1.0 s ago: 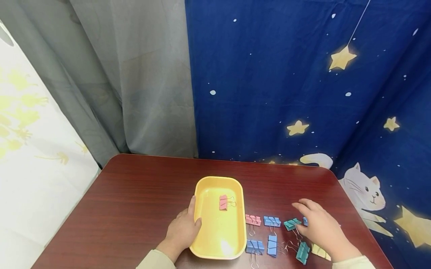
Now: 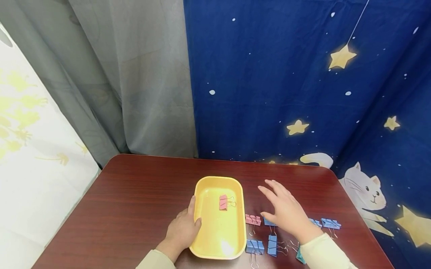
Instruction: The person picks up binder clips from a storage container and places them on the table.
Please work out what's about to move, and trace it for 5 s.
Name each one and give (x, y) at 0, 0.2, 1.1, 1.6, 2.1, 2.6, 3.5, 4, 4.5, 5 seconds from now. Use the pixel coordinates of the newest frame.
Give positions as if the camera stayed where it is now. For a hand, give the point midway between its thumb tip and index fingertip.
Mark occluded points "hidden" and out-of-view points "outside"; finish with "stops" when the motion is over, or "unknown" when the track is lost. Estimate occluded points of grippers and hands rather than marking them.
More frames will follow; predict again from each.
right hand: (257, 201) (247, 201) (223, 204) (219, 206) (219, 205) (220, 207) (220, 210) (220, 210) (216, 207) (214, 203)

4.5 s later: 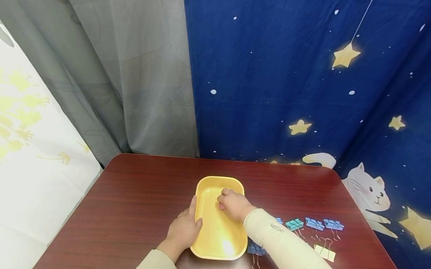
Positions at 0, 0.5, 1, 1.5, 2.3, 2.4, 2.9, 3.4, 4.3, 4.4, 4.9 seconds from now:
pink binder clip: (222, 205) (221, 201) (222, 199) (222, 197) (229, 194) (230, 195) (239, 196) (248, 203) (275, 209) (279, 209) (292, 213)
right hand: (217, 207) (215, 204) (215, 200) (215, 199) (221, 199) (222, 199) (230, 200) (240, 207) (269, 212) (272, 212) (284, 216)

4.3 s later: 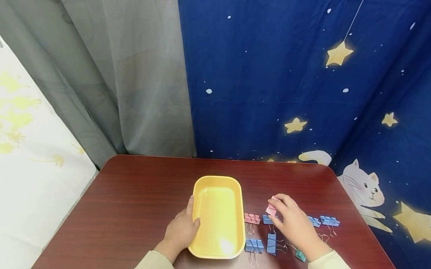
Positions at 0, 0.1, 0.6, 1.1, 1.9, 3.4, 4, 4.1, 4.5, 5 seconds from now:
pink binder clip: (272, 207) (275, 207) (288, 210) (301, 212) (318, 222) (333, 234) (338, 238) (339, 238) (339, 243) (339, 244)
right hand: (266, 210) (269, 210) (281, 213) (295, 214) (313, 225) (328, 235) (333, 240) (333, 241) (332, 245) (332, 248)

